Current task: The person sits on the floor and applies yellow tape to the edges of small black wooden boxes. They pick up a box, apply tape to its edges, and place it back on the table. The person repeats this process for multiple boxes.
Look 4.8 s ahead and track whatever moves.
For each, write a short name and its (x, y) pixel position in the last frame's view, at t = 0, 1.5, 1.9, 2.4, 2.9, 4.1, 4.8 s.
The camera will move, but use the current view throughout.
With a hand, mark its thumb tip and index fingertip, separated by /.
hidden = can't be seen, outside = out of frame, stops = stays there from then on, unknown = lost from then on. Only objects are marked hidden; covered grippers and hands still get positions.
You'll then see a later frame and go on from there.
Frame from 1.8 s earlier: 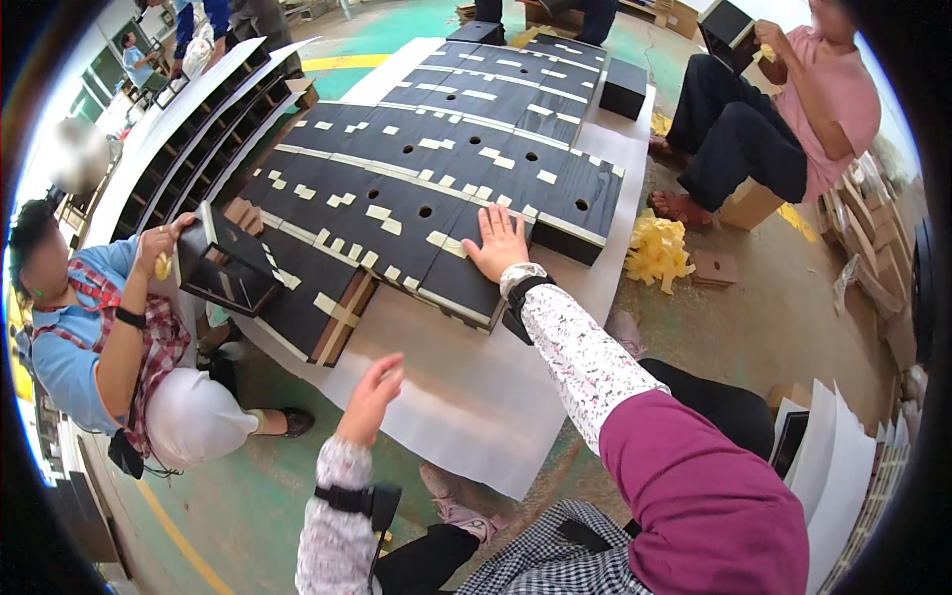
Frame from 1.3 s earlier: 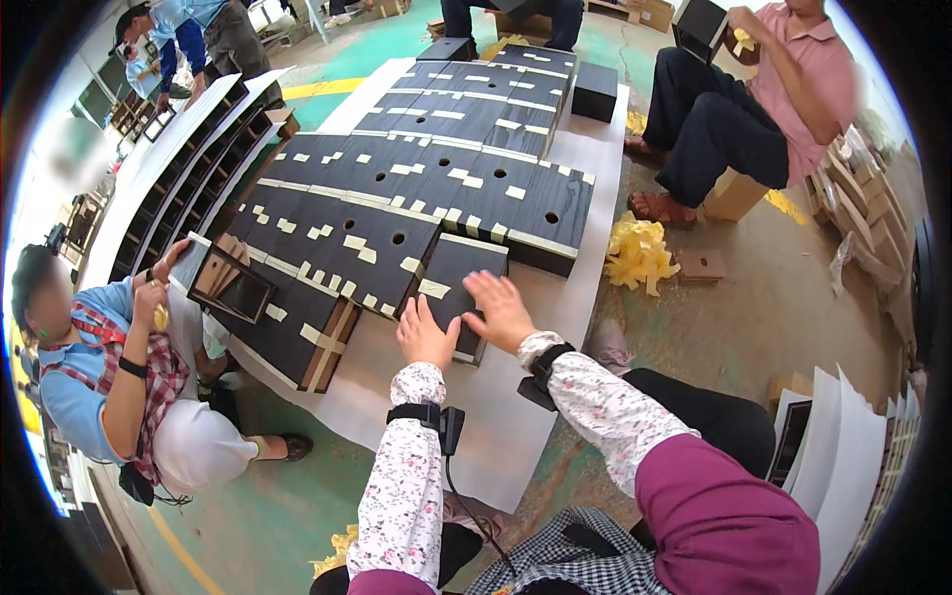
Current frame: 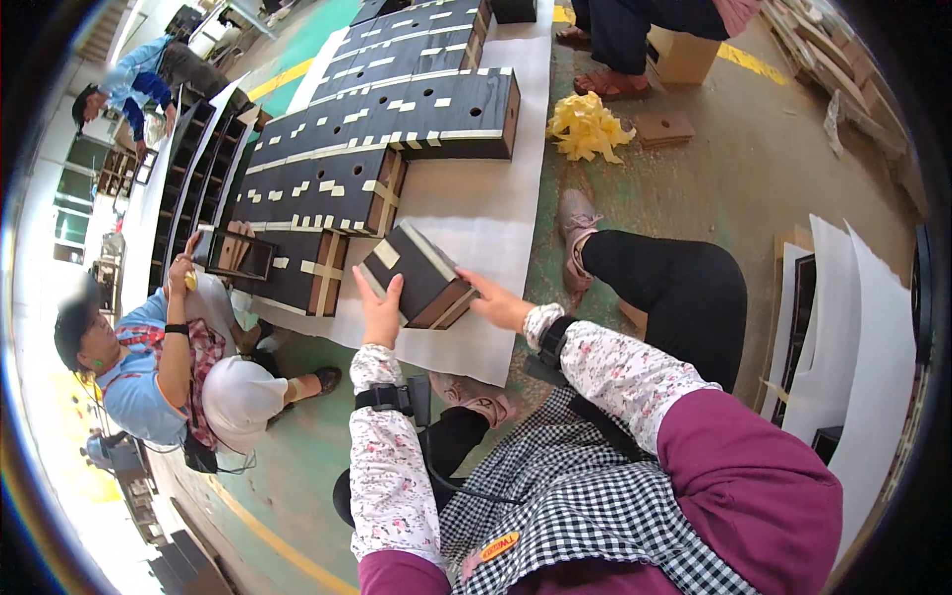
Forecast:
brown wooden panel with a hole: (443, 306) (452, 307) (454, 306) (438, 278) (440, 276) (710, 132) hidden
left hand: (398, 278)/(356, 265) (423, 268)/(386, 246) (450, 284)/(398, 240) (415, 238)/(362, 234) (411, 238)/(361, 239) (411, 255)/(360, 246) (441, 275)/(403, 224)
right hand: (474, 299)/(456, 275) (465, 277)/(464, 277) (466, 276)/(470, 278) (450, 347)/(452, 344) (455, 319)/(450, 305) (698, 157)/(707, 150) (675, 287)/(675, 278)

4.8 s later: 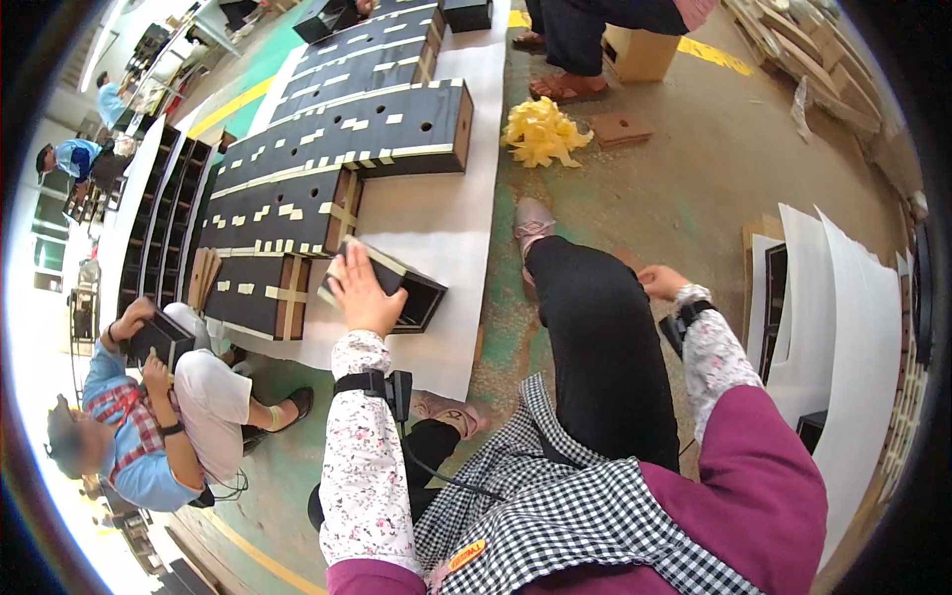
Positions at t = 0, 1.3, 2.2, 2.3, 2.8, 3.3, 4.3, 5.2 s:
left hand: (396, 293)/(355, 245) (391, 332)/(399, 314) (407, 278)/(360, 254) (407, 279)/(361, 254) (407, 278)/(360, 253) (410, 274)/(365, 249) (404, 296)/(379, 250) (409, 291)/(384, 248)
right hand: (638, 287)/(638, 278) (431, 335)/(414, 311) (396, 250)/(383, 247) (404, 249)/(389, 246) (415, 255)/(404, 248) (408, 252)/(396, 242) (431, 277)/(410, 263) (425, 267)/(406, 251)

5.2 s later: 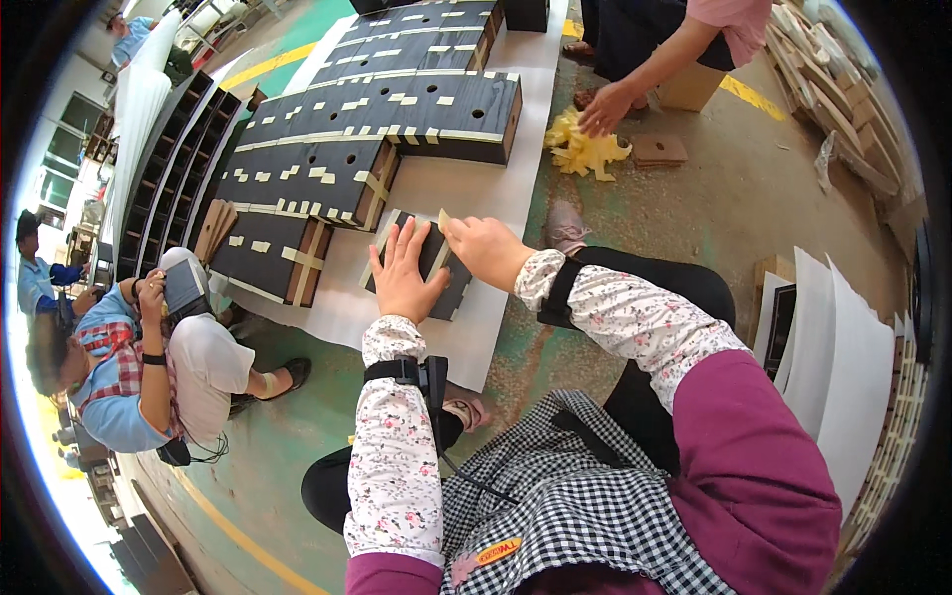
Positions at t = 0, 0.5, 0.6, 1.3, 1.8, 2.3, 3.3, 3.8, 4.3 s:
small black wooden box: (419, 265) (419, 263) (419, 262) (413, 257) (417, 258) (416, 257) (415, 255) (410, 284) (401, 278)
bunch of yellow tape strips: hidden hidden hidden (501, 233) (446, 241) (476, 326) (501, 251) (486, 273) (440, 306)
right hand: (464, 249)/(448, 231) (456, 241)/(450, 229) (460, 245)/(454, 232) (494, 202)/(485, 210) (442, 219)/(436, 232) (476, 328)/(481, 344) (509, 257)/(498, 224) (493, 286)/(469, 262) (477, 320)/(456, 287)

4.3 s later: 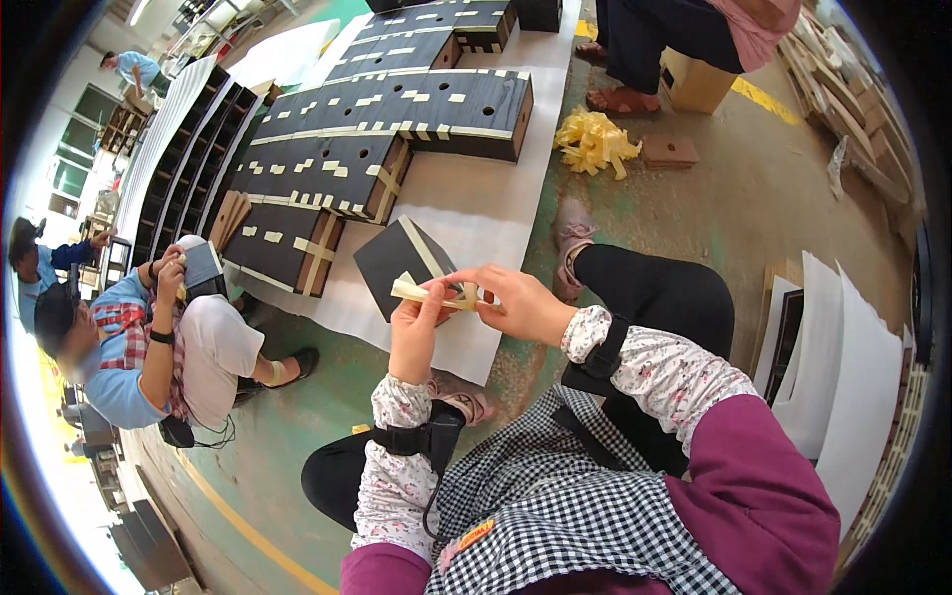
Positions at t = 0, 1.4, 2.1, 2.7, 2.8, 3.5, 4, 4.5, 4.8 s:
bunch of yellow tape strips: (443, 296) hidden (461, 342) hidden hidden hidden hidden (464, 331) (474, 329)
left hand: (430, 288)/(445, 281) (435, 298)/(404, 240) (446, 285)/(407, 235) (453, 285)/(420, 255) (447, 287)/(420, 263) (436, 286)/(416, 271) (422, 269)/(413, 270) (488, 383)/(478, 379) (503, 393)/(488, 391)
right hand: (479, 310)/(459, 277) (465, 283)/(459, 276) (487, 379)/(476, 372) (478, 254)/(475, 234) (451, 267)/(441, 245) (437, 269)/(416, 245) (426, 287)/(417, 248) (450, 278)/(426, 252) (476, 278)/(478, 278)

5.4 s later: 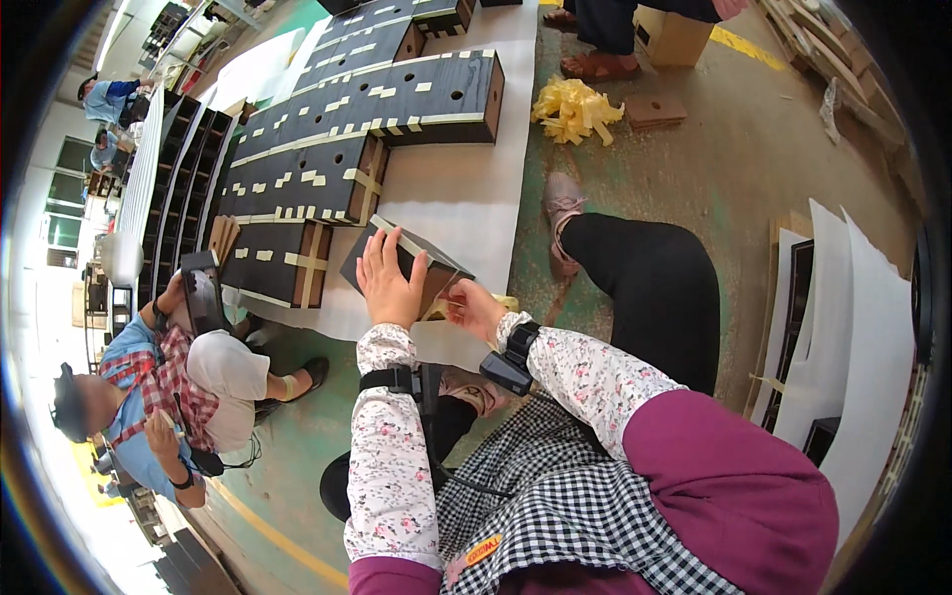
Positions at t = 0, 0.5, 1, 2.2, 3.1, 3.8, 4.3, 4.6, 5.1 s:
small black wooden box: (406, 269) (406, 271) (406, 270) (407, 270) (406, 278) (377, 290) (413, 265) (409, 263) (418, 267)
brown wooden panel with a hole: (443, 295) (439, 293) (437, 293) (439, 294) (426, 286) (392, 302) (441, 267) (514, 181) (676, 231)
bunch of yellow tape strips: (473, 305) (488, 315) hidden (486, 321) (468, 314) (510, 209) (451, 317) (562, 267) (684, 261)
left hand: (423, 256)/(395, 230) (420, 258)/(395, 231) (418, 258)/(393, 230) (421, 257)/(395, 230) (411, 253)/(362, 229) (339, 292)/(311, 270) (401, 242)/(359, 223) (430, 244)/(387, 216) (434, 252)/(398, 216)
right hand: (453, 283)/(449, 291) (433, 322)/(442, 338) (446, 285)/(445, 294) (491, 200)/(485, 203) (456, 349)/(466, 348) (498, 192)/(494, 197) (419, 301)/(440, 293) (512, 223)/(532, 224) (691, 249)/(693, 237)

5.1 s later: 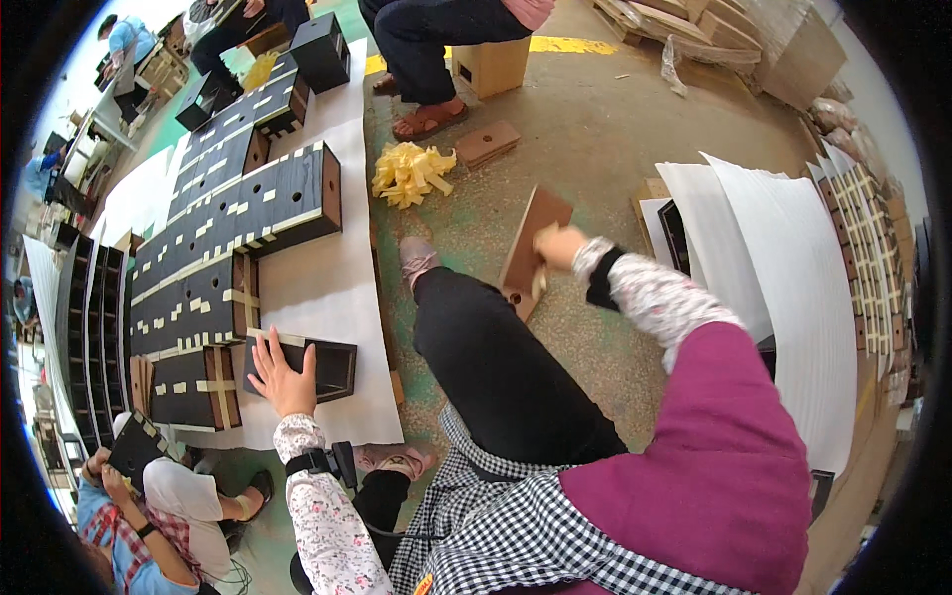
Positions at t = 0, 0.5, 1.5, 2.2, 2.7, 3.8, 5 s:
small black wooden box: (302, 369) (302, 364) (287, 377) (287, 377) (287, 377) (287, 377) (289, 389)
bunch of yellow tape strips: (538, 277) (485, 309) (273, 431) (282, 434) (289, 394) (273, 368) (348, 361)
left hand: (309, 352)/(270, 329) (313, 356)/(273, 330) (309, 409)/(310, 382) (268, 412)/(289, 407) (278, 404)/(278, 386) (326, 384)/(293, 363) (307, 351)/(298, 352)
right hand: (546, 261)/(546, 250) (524, 302)/(521, 298) (326, 426)/(316, 413) (296, 369)/(288, 358) (314, 360)/(292, 353) (314, 358)/(299, 345) (328, 325)/(333, 333)

